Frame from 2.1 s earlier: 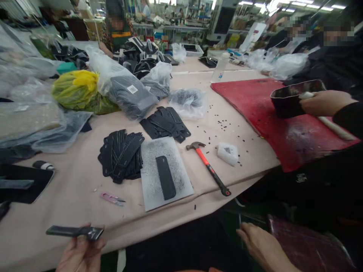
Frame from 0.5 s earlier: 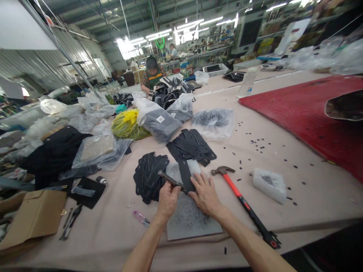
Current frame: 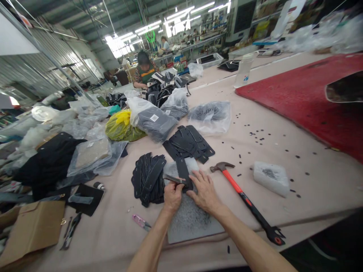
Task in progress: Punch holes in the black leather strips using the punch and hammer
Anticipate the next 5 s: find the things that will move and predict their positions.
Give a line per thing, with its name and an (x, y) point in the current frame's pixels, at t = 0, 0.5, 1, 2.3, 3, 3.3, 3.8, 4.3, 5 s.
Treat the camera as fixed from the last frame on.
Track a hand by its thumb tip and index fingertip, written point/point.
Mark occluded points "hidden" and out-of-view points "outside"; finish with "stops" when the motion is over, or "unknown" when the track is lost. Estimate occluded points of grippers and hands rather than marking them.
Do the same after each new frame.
metal hole punch: (175, 180) (178, 179) (183, 180) (185, 177) (185, 177) (185, 181) (169, 174) (174, 179) (178, 179)
claw hammer with red and black handle: (244, 197) (244, 197) (244, 197) (234, 169) (242, 189) (245, 194) (249, 200) stops
left hand: (182, 184)/(185, 181) (184, 184)/(187, 181) (185, 185)/(188, 181) (185, 186)/(188, 184) (185, 185)/(187, 185) (185, 184)/(187, 183) (176, 179)/(178, 179) (177, 183)/(180, 180) (179, 184)/(182, 182)
right hand: (191, 191)/(190, 177) (195, 190)/(190, 178) (218, 186)/(217, 177) (219, 185)/(225, 191) (234, 188)/(242, 199) (232, 190)/(230, 186) (193, 189)/(188, 183) (192, 188)/(189, 185) (196, 191)/(193, 191)

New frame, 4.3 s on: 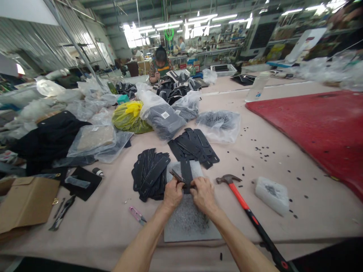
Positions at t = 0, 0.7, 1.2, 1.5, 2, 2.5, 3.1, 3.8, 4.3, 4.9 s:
metal hole punch: (178, 178) (181, 179) (182, 180) (182, 179) (187, 182) (189, 184) (192, 182) (191, 183) (182, 179) (171, 176)
claw hammer with red and black handle: (248, 212) (248, 212) (248, 212) (248, 212) (248, 212) (247, 209) (235, 197) (234, 199) (238, 202) (229, 202)
left hand: (181, 182)/(184, 180) (182, 184)/(185, 182) (185, 184)/(189, 183) (187, 184)/(190, 183) (188, 185)/(192, 184) (189, 188)/(191, 187) (188, 189)/(192, 188) (188, 188)/(192, 188) (184, 184)/(188, 183) (178, 181)/(179, 181)
right hand: (194, 190)/(192, 186) (199, 193)/(195, 193) (200, 194)/(193, 192) (202, 195)/(195, 192) (202, 196)/(195, 192) (241, 203)/(243, 202) (232, 199)/(232, 201) (227, 199)/(220, 192) (232, 195)/(230, 194) (197, 193)/(191, 186)

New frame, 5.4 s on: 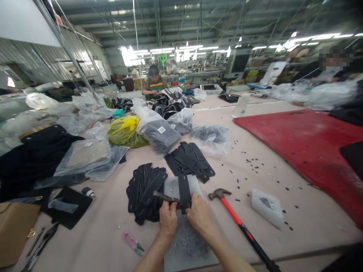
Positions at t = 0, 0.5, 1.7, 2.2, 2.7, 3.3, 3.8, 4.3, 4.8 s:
metal hole punch: (167, 197) (168, 199) (169, 201) (165, 215) (166, 215) (171, 194) (179, 193) (179, 193) (182, 194)
black leather strip: (184, 192) (192, 161) hidden hidden hidden hidden hidden hidden hidden
black leather strip: hidden hidden hidden (150, 197) (175, 194) (191, 225) stops
left hand: (174, 202)/(175, 201) (173, 202)/(175, 200) (174, 207)/(176, 204) (171, 220)/(172, 212) (171, 221)/(174, 216) (178, 201)/(181, 199) (184, 197)/(187, 197) stops
right hand: (191, 208)/(191, 199) (194, 171)/(194, 172) (181, 194)/(179, 196) (146, 213)/(143, 198) (179, 202)/(168, 200) (204, 243)/(191, 242) stops

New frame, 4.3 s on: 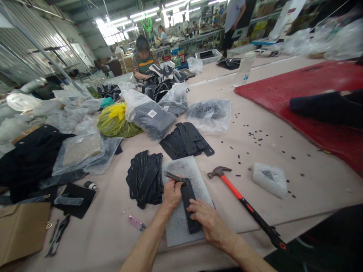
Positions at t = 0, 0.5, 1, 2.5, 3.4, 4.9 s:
metal hole punch: (175, 178) (178, 179) (184, 179) (186, 178) (182, 179) (171, 185)
claw hammer with red and black handle: (244, 201) (244, 201) (244, 201) (307, 149) (242, 197) (242, 197)
black leather strip: (190, 206) (191, 205) (191, 207) (191, 207) (190, 209) (181, 179)
left hand: (180, 181)/(184, 180) (182, 182)/(186, 180) (184, 184)/(187, 182) (184, 185)/(188, 184) (182, 180)/(184, 180) (176, 190)/(181, 187)
right hand: (202, 220)/(190, 221) (203, 220)/(191, 220) (226, 205)/(218, 193) (243, 182)/(241, 189) (192, 213)/(185, 197) (192, 198)/(185, 185)

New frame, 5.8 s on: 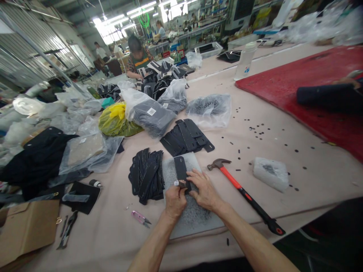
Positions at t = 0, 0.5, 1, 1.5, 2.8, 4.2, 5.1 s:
metal hole punch: (181, 184) (179, 181) (175, 180) (179, 184) (185, 181) (182, 184) (173, 182)
claw hammer with red and black handle: (242, 191) (239, 189) (239, 189) (239, 187) (226, 187) (248, 194) (248, 194)
right hand: (194, 192)/(186, 180) (227, 187)/(227, 176) (231, 185)/(232, 178) (232, 185)/(232, 177) (222, 197)/(231, 202) (191, 193)/(183, 180) (192, 194)/(186, 187)

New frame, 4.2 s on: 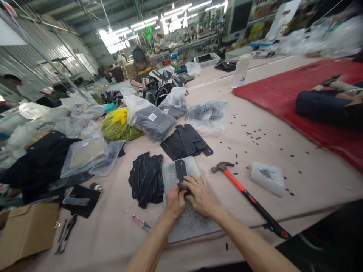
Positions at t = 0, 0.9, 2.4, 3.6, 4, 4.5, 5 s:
metal hole punch: (181, 187) (173, 185) (171, 185) (164, 192) (163, 190) (159, 188) (163, 189)
black leather strip: (182, 175) (182, 179) (181, 180) (186, 189) (195, 179) (209, 200) (218, 205)
left hand: (181, 189)/(185, 187) (176, 190)/(180, 186) (175, 191)/(179, 186) (170, 195)/(173, 192) (171, 193)/(173, 190) (170, 192)/(172, 189) (172, 193)/(174, 194)
right hand: (190, 195)/(183, 183) (191, 197)/(185, 190) unknown

